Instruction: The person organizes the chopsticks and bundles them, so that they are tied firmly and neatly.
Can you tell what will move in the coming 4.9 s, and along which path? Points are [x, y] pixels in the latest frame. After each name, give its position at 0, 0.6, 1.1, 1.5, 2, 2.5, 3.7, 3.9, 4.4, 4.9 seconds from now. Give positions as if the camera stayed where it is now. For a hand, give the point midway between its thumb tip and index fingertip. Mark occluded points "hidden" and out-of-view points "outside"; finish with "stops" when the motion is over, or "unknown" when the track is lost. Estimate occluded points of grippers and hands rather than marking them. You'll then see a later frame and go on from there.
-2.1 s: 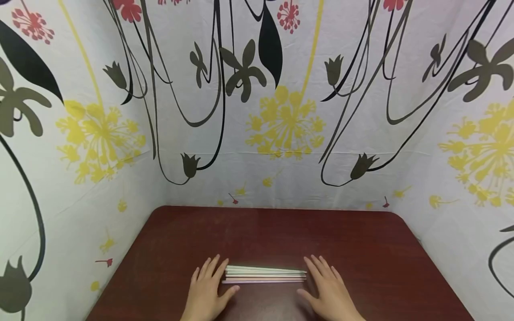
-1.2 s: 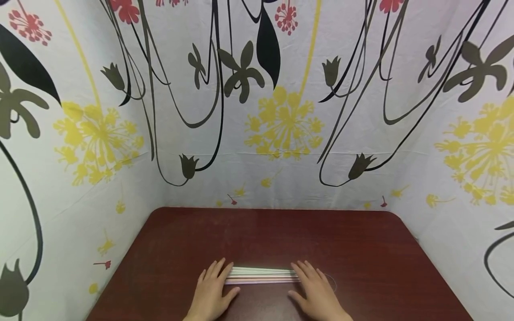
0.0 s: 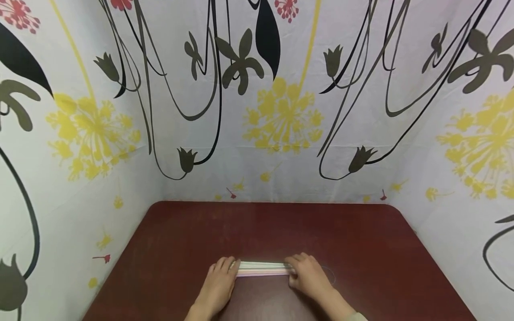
left hand: [242, 269] [241, 268] [242, 267] [242, 267] [243, 268] [242, 271] [241, 281] [240, 281] [240, 279] [243, 273]

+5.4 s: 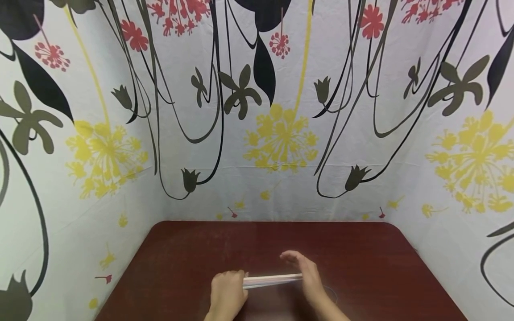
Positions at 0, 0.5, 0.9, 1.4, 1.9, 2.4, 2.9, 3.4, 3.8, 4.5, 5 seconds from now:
bunch of pastel chopsticks: [262, 282] [263, 282] [260, 280] [257, 277] [261, 279] [258, 278] [258, 273] [259, 270] [246, 266] [248, 268] [251, 268]
blue rubber band: [331, 294] [331, 294] [331, 294] [331, 294] [331, 294] [331, 294] [331, 294] [331, 294] [331, 294] [322, 287] [305, 261]
left hand: [248, 281] [247, 279] [243, 281] [242, 280] [245, 281] [242, 281] [241, 274] [240, 270] [231, 267] stops

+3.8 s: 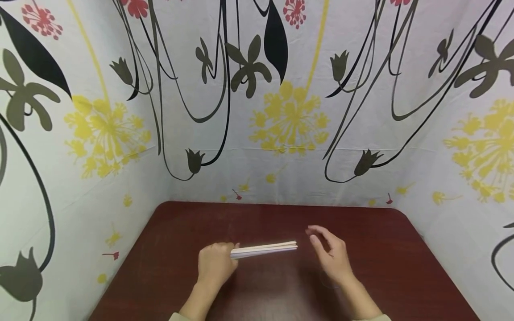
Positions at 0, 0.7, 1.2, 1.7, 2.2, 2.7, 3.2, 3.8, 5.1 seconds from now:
bunch of pastel chopsticks: [252, 251] [254, 253] [257, 253] [254, 251] [255, 247] [254, 249] [254, 251] [255, 261] [250, 255]
blue rubber band: [330, 279] [328, 273] [312, 248] [290, 246] [289, 253] [283, 260] [288, 260] [287, 266] [284, 270]
right hand: [314, 234] [336, 273] [318, 249] [299, 254] [294, 272] [274, 286] [294, 263] [282, 271] [294, 272]

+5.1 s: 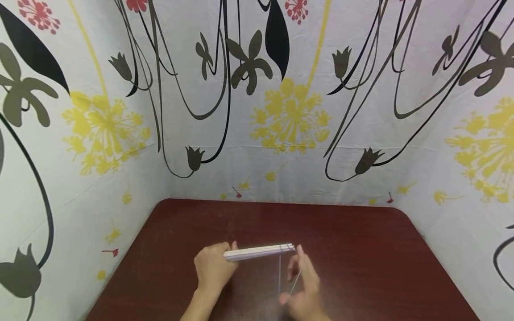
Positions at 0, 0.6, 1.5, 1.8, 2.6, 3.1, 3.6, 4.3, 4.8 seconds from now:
bunch of pastel chopsticks: [250, 253] [245, 250] [247, 255] [250, 255] [248, 258] [256, 261] [252, 255] [262, 261] [264, 259]
blue rubber band: [284, 269] [277, 258] [280, 256] [283, 252] [288, 256] [289, 261] [283, 252] [282, 261] [283, 259]
right hand: [294, 272] [279, 290] [295, 274] [300, 272] [292, 253] [287, 265] [302, 250] [287, 264] [284, 263]

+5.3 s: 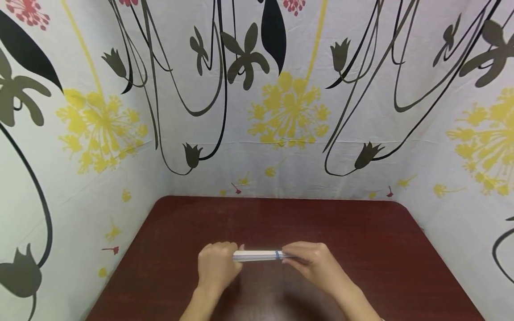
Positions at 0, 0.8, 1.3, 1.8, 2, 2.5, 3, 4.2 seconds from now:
blue rubber band: [278, 255] [277, 259] [275, 261] [275, 263] [270, 262] [268, 260] [269, 253] hidden
left hand: [240, 254] [245, 257] [247, 259] [253, 259] [251, 259] [251, 258] [244, 255] unknown
right hand: [285, 259] [284, 263] [280, 265] [276, 267] [280, 266] [282, 263] [296, 258] unknown

